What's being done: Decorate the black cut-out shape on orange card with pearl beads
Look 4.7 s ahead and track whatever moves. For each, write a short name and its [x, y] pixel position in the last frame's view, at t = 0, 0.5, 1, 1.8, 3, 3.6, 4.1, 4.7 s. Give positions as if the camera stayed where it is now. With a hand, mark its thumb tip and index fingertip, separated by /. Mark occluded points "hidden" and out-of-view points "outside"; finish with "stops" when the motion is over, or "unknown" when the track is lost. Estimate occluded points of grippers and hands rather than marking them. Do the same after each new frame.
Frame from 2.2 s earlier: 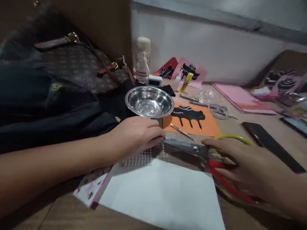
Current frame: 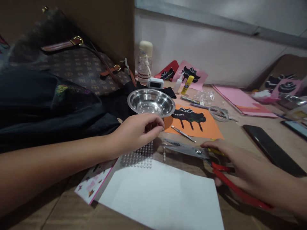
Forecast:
large scissors with red and yellow handles: [200, 152] [199, 164] [199, 179] stops
short pearl bead strip: hidden hidden hidden [167, 138] [182, 115] stops
left hand: [161, 128]/[161, 130] [161, 131]/[162, 133] [166, 132]/[168, 132] [166, 140]/[169, 134] [162, 149]/[170, 131] [162, 148]/[171, 133] [163, 146]/[171, 132] [164, 144]/[172, 132]

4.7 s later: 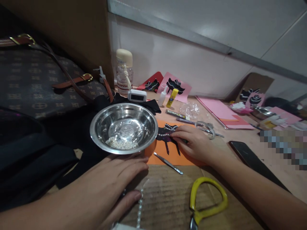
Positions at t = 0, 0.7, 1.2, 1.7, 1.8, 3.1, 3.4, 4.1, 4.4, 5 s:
large scissors with red and yellow handles: [194, 221] [194, 221] [194, 221] [194, 221] [194, 221] [188, 226] [188, 227] [219, 195] [244, 168] [204, 205]
tiny pearl bead sticker piece: hidden hidden hidden hidden hidden [141, 169] [131, 186] [121, 220] hidden hidden
left hand: [140, 191]/[152, 168] [139, 172]/[144, 175] [139, 202]/[145, 193] [140, 202]/[143, 199] [140, 200]/[143, 200] [141, 176]/[144, 166] [138, 198]/[135, 184] [124, 212]/[128, 212] unknown
right hand: [177, 139]/[169, 139] [179, 130]/[175, 130] [178, 131]/[174, 130] [177, 131]/[174, 130] [177, 131]/[173, 130] outside/[187, 221] outside unknown

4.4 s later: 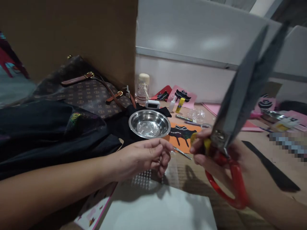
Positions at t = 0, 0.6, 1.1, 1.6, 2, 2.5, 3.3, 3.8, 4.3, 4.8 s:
large scissors with red and yellow handles: [220, 137] [202, 158] [182, 146] [208, 149] [201, 150] [184, 152] [177, 156] [175, 156] stops
tiny pearl bead sticker piece: [161, 158] [164, 166] [159, 167] hidden hidden hidden hidden hidden [167, 173] [167, 171]
left hand: [165, 147]/[172, 153] [167, 155]/[164, 166] [168, 160]/[160, 169] [167, 151]/[174, 156] [170, 156]/[170, 162] [165, 167]/[165, 168] [166, 174]/[166, 170] [163, 174]/[161, 170] [163, 175]/[161, 171] [167, 176]/[168, 170]
right hand: [193, 154]/[196, 140] [181, 165]/[183, 150] [175, 156]/[174, 143] [182, 158]/[190, 142] [183, 156]/[186, 143] [192, 163]/[184, 149] [191, 166]/[180, 155] [172, 169]/[170, 171] [170, 173]/[168, 173] [171, 169]/[172, 172]

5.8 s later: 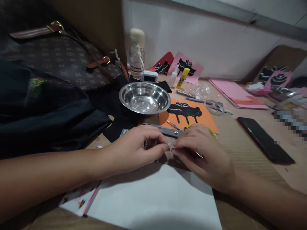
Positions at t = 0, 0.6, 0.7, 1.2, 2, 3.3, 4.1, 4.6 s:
tiny pearl bead sticker piece: [171, 146] [169, 150] [170, 151] [170, 149] [170, 148] [170, 153] [170, 149] hidden
left hand: [168, 146]/[168, 154] [167, 150]/[166, 156] [168, 151]/[166, 157] [169, 151]/[173, 155] [168, 151]/[166, 155] [167, 155]/[167, 158] [166, 152]/[167, 157] [166, 152]/[165, 156]
right hand: [173, 150]/[175, 151] [172, 151]/[172, 154] [174, 151]/[172, 156] [172, 148]/[174, 155] [172, 150]/[173, 155] [173, 150]/[175, 158] [171, 153]/[170, 149] [171, 148]/[170, 151]

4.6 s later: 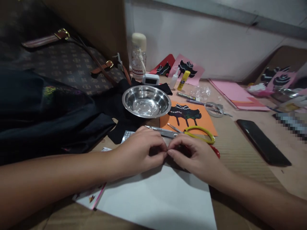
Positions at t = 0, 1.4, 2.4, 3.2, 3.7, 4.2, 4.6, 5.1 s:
large scissors with red and yellow handles: [176, 135] [176, 135] [177, 136] [189, 133] [199, 131] [194, 131] [194, 130] [192, 129]
tiny pearl bead sticker piece: hidden [171, 146] [182, 102] [188, 95] [181, 99] [175, 102] [174, 102] hidden
left hand: [165, 154]/[165, 157] [169, 144]/[172, 141] [184, 103]/[177, 110] [190, 95]/[185, 101] [184, 98]/[178, 105] [183, 100]/[178, 109] [183, 98]/[176, 107] [183, 101]/[176, 110]
right hand: [170, 150]/[169, 152] [170, 139]/[171, 146] [194, 146]/[180, 133] unknown

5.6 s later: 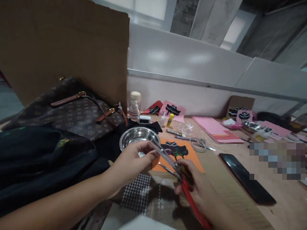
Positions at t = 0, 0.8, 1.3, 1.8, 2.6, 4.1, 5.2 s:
large scissors with red and yellow handles: [177, 168] [177, 167] [178, 168] [179, 167] [178, 167] [161, 192] [161, 201]
left hand: [160, 152]/[161, 154] [159, 153]/[160, 156] [160, 155]/[160, 158] [159, 154]/[162, 158] [148, 140]/[151, 126] [151, 142]/[152, 133] [167, 180]/[166, 161]
right hand: [177, 186]/[175, 166] [177, 187]/[175, 164] [178, 186]/[175, 164] [181, 184]/[176, 164] [180, 180]/[179, 160] [174, 208]/[162, 181] [169, 181]/[166, 180]

